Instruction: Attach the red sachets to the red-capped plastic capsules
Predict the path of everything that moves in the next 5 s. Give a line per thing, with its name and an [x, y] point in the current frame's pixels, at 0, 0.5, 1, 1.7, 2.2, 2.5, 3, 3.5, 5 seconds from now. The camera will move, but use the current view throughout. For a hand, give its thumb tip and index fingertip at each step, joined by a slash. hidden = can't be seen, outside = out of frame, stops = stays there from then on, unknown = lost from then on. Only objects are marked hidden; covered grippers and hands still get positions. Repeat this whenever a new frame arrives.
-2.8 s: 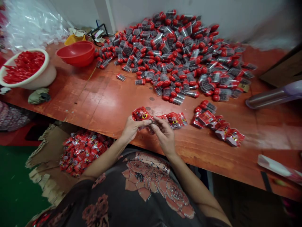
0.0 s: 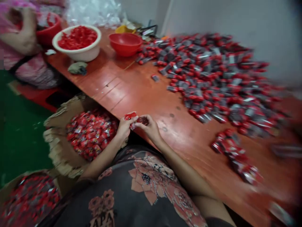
stack of red sachets: [130, 117] [174, 116] [173, 112] [175, 114] [179, 112] [181, 111] [182, 112] [182, 113] [187, 115]
left hand: [138, 117]/[135, 113] [184, 118]/[179, 113] [179, 108]/[177, 107] [181, 109]/[179, 109] [189, 109]/[182, 109] [193, 115]/[185, 110] [194, 118]/[186, 114] [193, 120]/[185, 114] [197, 126]/[190, 119]
right hand: [136, 124]/[139, 120] [183, 122]/[182, 115] [194, 123]/[194, 120] [197, 127]/[195, 121] [194, 128]/[192, 122] [196, 128]/[192, 122] [198, 128]/[194, 123] [192, 129]/[192, 121] [192, 131]/[193, 124]

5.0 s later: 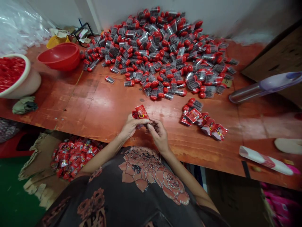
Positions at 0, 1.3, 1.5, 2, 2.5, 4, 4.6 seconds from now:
stack of red sachets: [139, 113] [137, 113] [133, 111] [130, 109] [132, 113] [134, 111] [135, 111]
red-capped plastic capsule: [146, 120] [162, 118] stops
red-capped plastic capsule: hidden hidden hidden [150, 96] [145, 111] [144, 116] [145, 116]
left hand: [149, 120]/[144, 115] [144, 112]/[140, 110] [139, 108]/[136, 106] [133, 105]/[131, 105] [134, 105]/[132, 106] [143, 113]/[139, 111] [147, 114]/[144, 114]
right hand: [149, 126]/[149, 118] [146, 115]/[144, 109] [143, 110]/[139, 104] [151, 100]/[152, 95] [149, 115]/[148, 107] [150, 118]/[150, 112] [149, 120]/[149, 114]

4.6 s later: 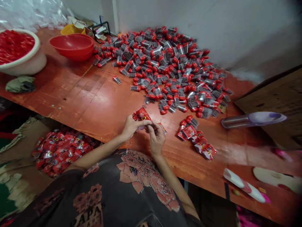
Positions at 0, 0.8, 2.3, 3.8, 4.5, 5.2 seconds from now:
stack of red sachets: [140, 115] [142, 123] [135, 117] [134, 115] [136, 116] [136, 116]
red-capped plastic capsule: [148, 122] [150, 125] [155, 129] stops
red-capped plastic capsule: hidden hidden [154, 115] [147, 125] [143, 123] [143, 122]
red-capped plastic capsule: hidden hidden [161, 115] [154, 114] stops
left hand: [151, 121]/[147, 120] [151, 126]/[147, 122] [137, 110]/[135, 110] [140, 111]/[136, 111] [146, 119]/[141, 115] [145, 124]/[142, 111]
right hand: [150, 128]/[151, 121] [153, 130]/[151, 126] [154, 114]/[156, 110] [145, 124]/[149, 120] [144, 126]/[152, 116] [146, 127]/[146, 124]

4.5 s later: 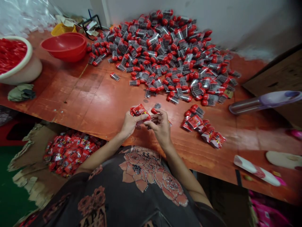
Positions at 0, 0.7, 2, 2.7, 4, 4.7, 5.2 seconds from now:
red-capped plastic capsule: [146, 118] [145, 118] [155, 123] [153, 124] hidden hidden hidden
red-capped plastic capsule: [156, 108] [156, 108] [156, 108] [155, 110] [146, 117] [147, 117] [149, 114]
left hand: [148, 114]/[143, 110] [148, 119]/[144, 106] [142, 116]/[139, 113] [137, 108]/[135, 110] [143, 110]/[139, 109] [145, 113]/[141, 111] [147, 115]/[142, 113]
right hand: [147, 121]/[154, 110] [149, 122]/[149, 118] [158, 126]/[160, 123] [159, 107]/[155, 105] [148, 120]/[146, 113] [149, 121]/[149, 114] [153, 119]/[152, 112]

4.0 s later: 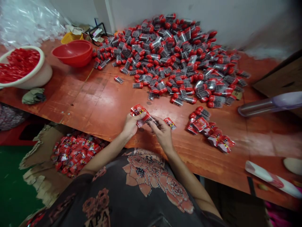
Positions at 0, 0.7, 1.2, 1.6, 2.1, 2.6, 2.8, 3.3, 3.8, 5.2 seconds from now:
stack of red sachets: [138, 113] [139, 113] [138, 117] [137, 114] [141, 113] [141, 113] [142, 115] [145, 121] [147, 116] [137, 111]
red-capped plastic capsule: [150, 119] [150, 119] [152, 116] [152, 117] [152, 119] [152, 119] [152, 118] [157, 123] hidden hidden
left hand: [146, 112]/[142, 111] [148, 116]/[144, 113] [150, 117]/[145, 115] [147, 114]/[141, 114] [151, 119]/[145, 118] [151, 116]/[146, 115] [153, 118]/[148, 115] [152, 121]/[148, 118] [153, 117]/[151, 115] [143, 109]/[142, 108]

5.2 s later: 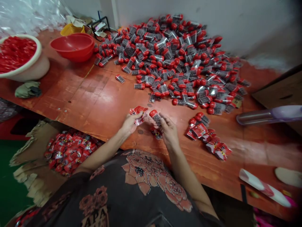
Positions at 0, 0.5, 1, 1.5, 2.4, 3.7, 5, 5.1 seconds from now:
red-capped plastic capsule: [156, 117] [157, 121] [157, 120] [155, 121] [151, 125] [151, 124] [152, 127] [152, 127]
left hand: [144, 112]/[143, 111] [143, 111]/[141, 112] [143, 111]/[141, 112] [142, 111]/[141, 112] [150, 123]/[146, 113] [150, 121]/[146, 116] stops
right hand: [160, 119]/[158, 113] [159, 125]/[159, 116] [159, 124]/[160, 115] [157, 126]/[158, 117] [151, 131]/[152, 122] [153, 134]/[155, 122] [152, 135]/[154, 126] [152, 134]/[154, 125]

